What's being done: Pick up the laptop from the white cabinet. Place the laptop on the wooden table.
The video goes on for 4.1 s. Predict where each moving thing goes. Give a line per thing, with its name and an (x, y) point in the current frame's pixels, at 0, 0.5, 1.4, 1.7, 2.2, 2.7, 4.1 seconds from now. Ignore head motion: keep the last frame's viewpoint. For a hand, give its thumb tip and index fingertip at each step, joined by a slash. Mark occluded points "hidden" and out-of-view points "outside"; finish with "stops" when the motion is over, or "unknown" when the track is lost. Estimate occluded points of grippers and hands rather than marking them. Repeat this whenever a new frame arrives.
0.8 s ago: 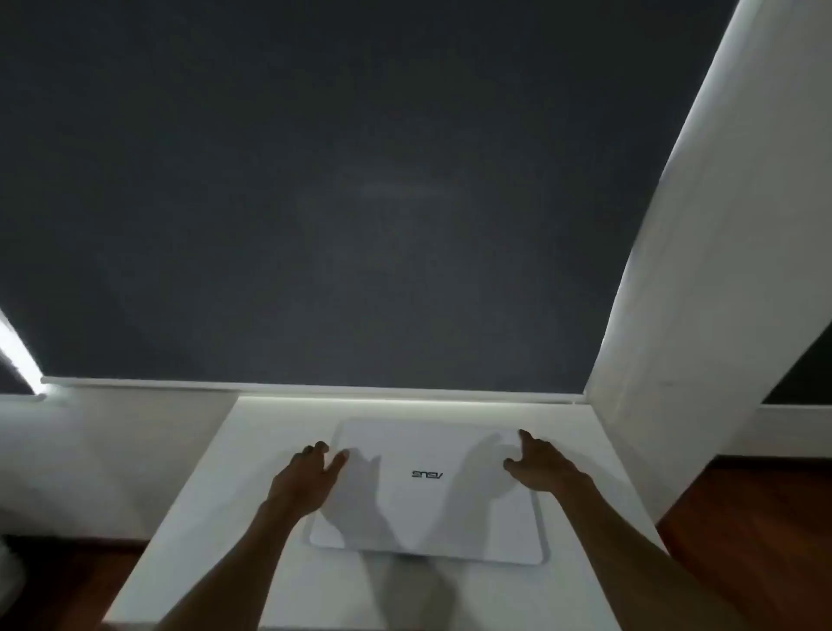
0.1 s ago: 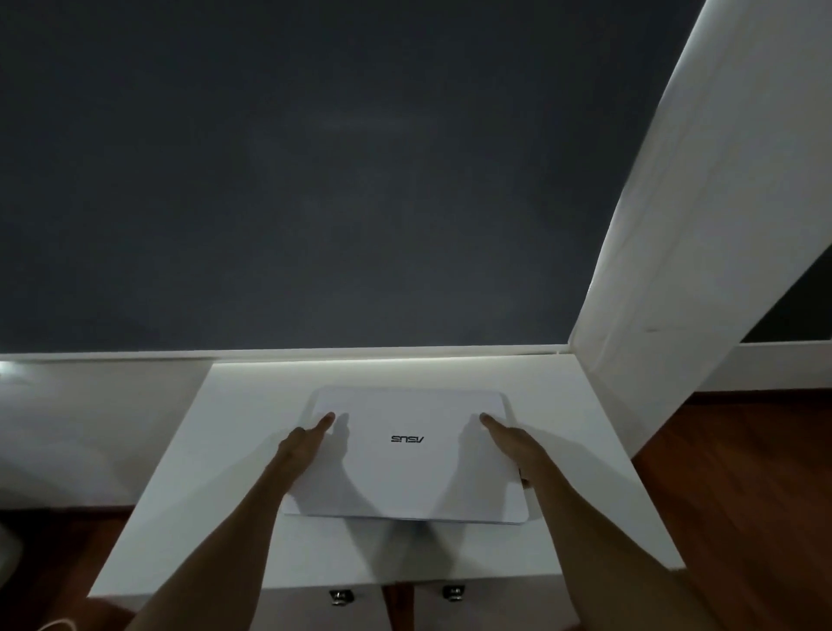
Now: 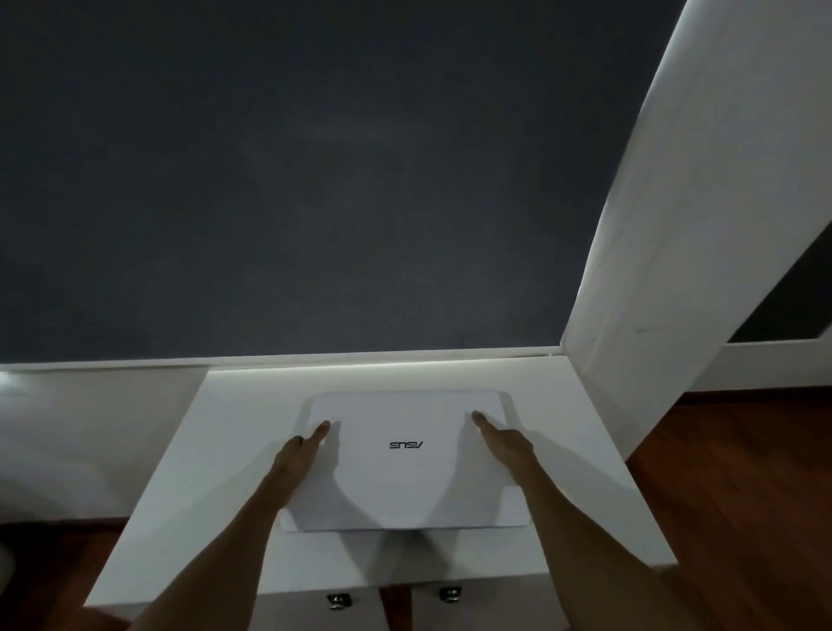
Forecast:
white ASUS laptop: (406, 457) (502, 383) outside outside outside outside outside
left hand: (332, 420)/(316, 446) (409, 326)/(397, 342) outside outside outside outside outside
right hand: (475, 411)/(496, 443) (610, 356)/(608, 381) unknown

